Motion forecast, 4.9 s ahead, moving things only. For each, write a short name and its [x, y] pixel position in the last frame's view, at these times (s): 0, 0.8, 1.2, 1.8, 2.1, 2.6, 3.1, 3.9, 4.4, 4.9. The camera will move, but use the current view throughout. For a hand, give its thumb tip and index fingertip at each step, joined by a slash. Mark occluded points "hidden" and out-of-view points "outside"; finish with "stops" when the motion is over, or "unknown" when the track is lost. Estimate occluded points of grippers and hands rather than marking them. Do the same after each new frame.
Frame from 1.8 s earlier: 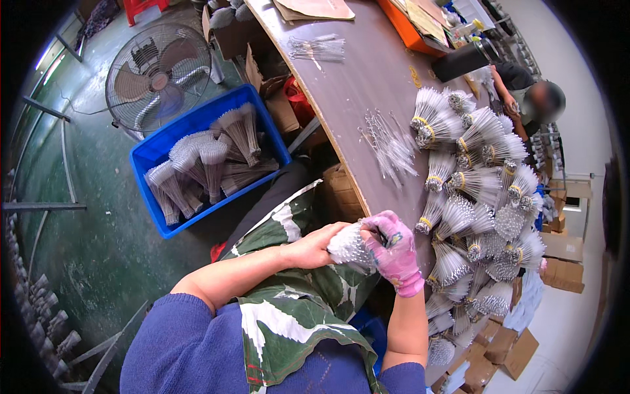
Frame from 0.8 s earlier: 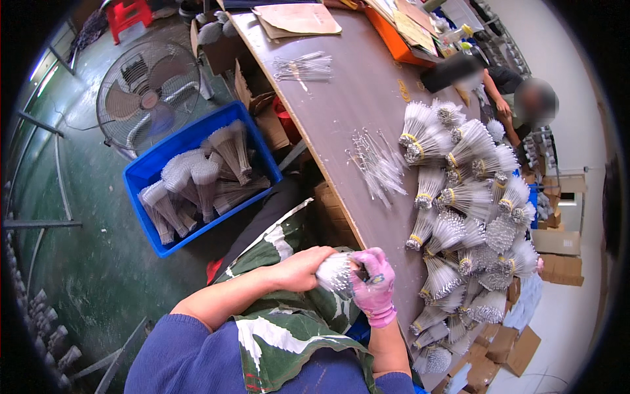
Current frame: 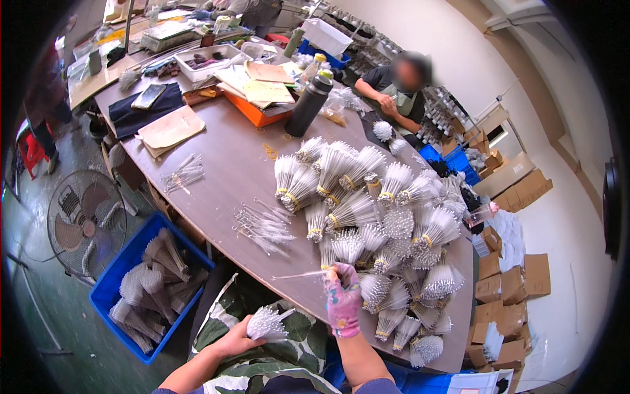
bundle of thin white-tipped wire brushes: [265, 324] [272, 327] [289, 350] [288, 351] [290, 354] [285, 341] [291, 349] [285, 345] [268, 320] [271, 327]
small teal-handled thread snips: hidden hidden hidden [315, 325] [322, 335] hidden hidden hidden [310, 320] [314, 329]
single thin wire brush: [300, 275] hidden hidden [313, 336] [315, 344] [324, 324] hidden hidden hidden hidden
left hand: [267, 341]/[264, 319] [275, 347]/[284, 327] [285, 368]/[294, 345] [288, 372]/[296, 343] [287, 373]/[298, 345] [288, 360]/[295, 345] [290, 371]/[299, 355] [290, 366]/[296, 347] [275, 342]/[282, 315] [277, 346]/[283, 327]
right hand: [328, 273]/[327, 270] [276, 277]/[273, 270] [304, 305]/[294, 299] [310, 299]/[296, 302] [318, 316]/[306, 315] [354, 309]/[354, 295] [334, 304]/[327, 294] [291, 309]/[285, 294] [314, 319]/[305, 309] [320, 328]/[311, 329]

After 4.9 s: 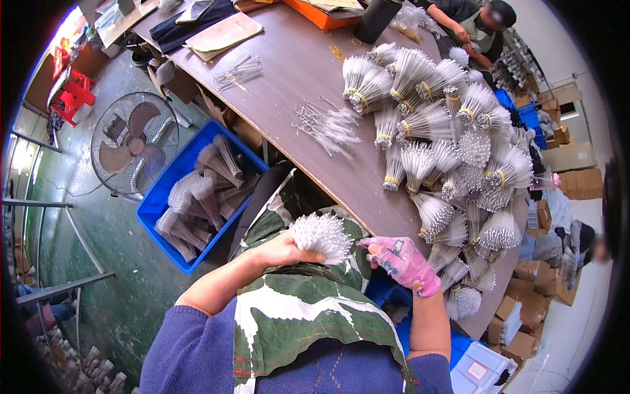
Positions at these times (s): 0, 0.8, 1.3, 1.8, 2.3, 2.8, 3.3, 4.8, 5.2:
bundle of thin white-tipped wire brushes: [321, 236] [326, 246] [321, 235] [320, 239] [318, 236] [317, 238] [312, 226] [322, 231] [325, 231]
small teal-handled thread snips: [366, 246] [364, 254] [362, 262] [363, 261] [370, 236] [361, 240] [380, 185] [363, 237] [367, 239]
single thin wire brush: hidden hidden hidden hidden hidden [336, 247] [370, 148] hidden hidden
right hand: [374, 246]/[363, 246] [367, 252]/[367, 253] [370, 254]/[365, 264] [369, 253]/[364, 265] [359, 246]/[355, 236] [347, 245]/[345, 239] [389, 159]/[388, 158] [344, 242]/[352, 227] [352, 241]/[357, 230]

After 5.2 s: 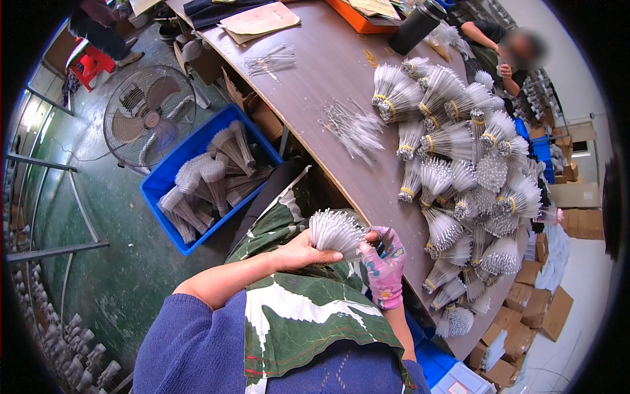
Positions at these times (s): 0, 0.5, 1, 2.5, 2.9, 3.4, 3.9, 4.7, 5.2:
bundle of thin white-tipped wire brushes: [337, 232] [335, 231] [333, 233] [327, 239] [330, 247] [332, 251] [329, 242] [326, 236] [329, 239]
small teal-handled thread snips: [378, 246] [377, 249] [371, 245] [367, 253] [368, 266] [367, 273] [376, 239] [367, 247] [370, 245]
left hand: [341, 258]/[347, 236] [341, 255]/[345, 236] [341, 258]/[346, 238] [328, 260]/[336, 238] [330, 268]/[338, 244] [329, 272]/[338, 249] [330, 265]/[337, 239] [332, 256]/[339, 237] [332, 259]/[337, 239]
right hand: [362, 246]/[369, 235] [362, 248]/[369, 237] [359, 247]/[362, 239] [378, 243]/[365, 256] [372, 259]/[371, 273] [363, 265]/[370, 278] [368, 250]/[365, 240] [342, 254]/[351, 232] [355, 250]/[360, 231]

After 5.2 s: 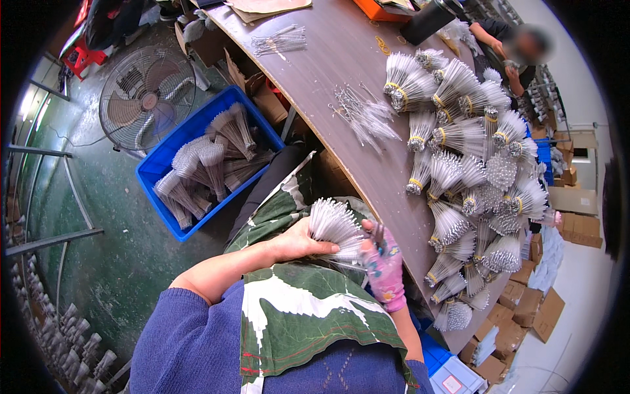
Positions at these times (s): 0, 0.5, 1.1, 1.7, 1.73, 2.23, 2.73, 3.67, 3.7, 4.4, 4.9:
bundle of thin white-tipped wire brushes: [336, 230] [337, 235] [337, 240] [338, 243] [338, 243] [337, 240] [342, 235] [335, 235] stops
small teal-handled thread snips: [378, 237] [381, 242] [374, 263] [371, 271] [371, 271] [373, 254] [382, 250] [361, 236] [362, 237] [368, 250] [372, 244]
left hand: [338, 251]/[343, 229] [336, 254]/[342, 235] [335, 262]/[342, 239] [333, 264]/[340, 244] [333, 265]/[340, 244] [334, 262]/[341, 243] [338, 260]/[346, 239] [335, 256]/[345, 234] [335, 257]/[345, 235] [334, 263]/[342, 247] [334, 253]/[342, 238]
right hand: [363, 242]/[368, 222] [392, 237]/[366, 239] [383, 256]/[374, 265] [373, 264]/[371, 274] [373, 264]/[371, 274] [363, 259]/[364, 253] [377, 244]/[382, 240] [348, 239]/[351, 209] [345, 246]/[351, 212] [343, 259]/[357, 228] [348, 254]/[361, 225]

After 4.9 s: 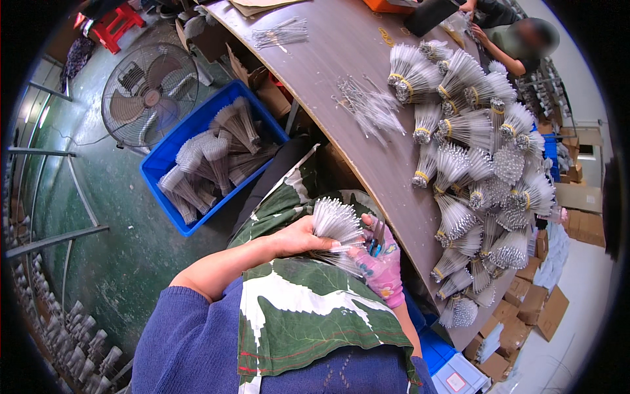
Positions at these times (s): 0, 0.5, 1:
small teal-handled thread snips: [376, 237] [382, 240] [384, 254]
right hand: [352, 248]/[365, 218] [390, 230]/[370, 227] [392, 243]/[380, 226]

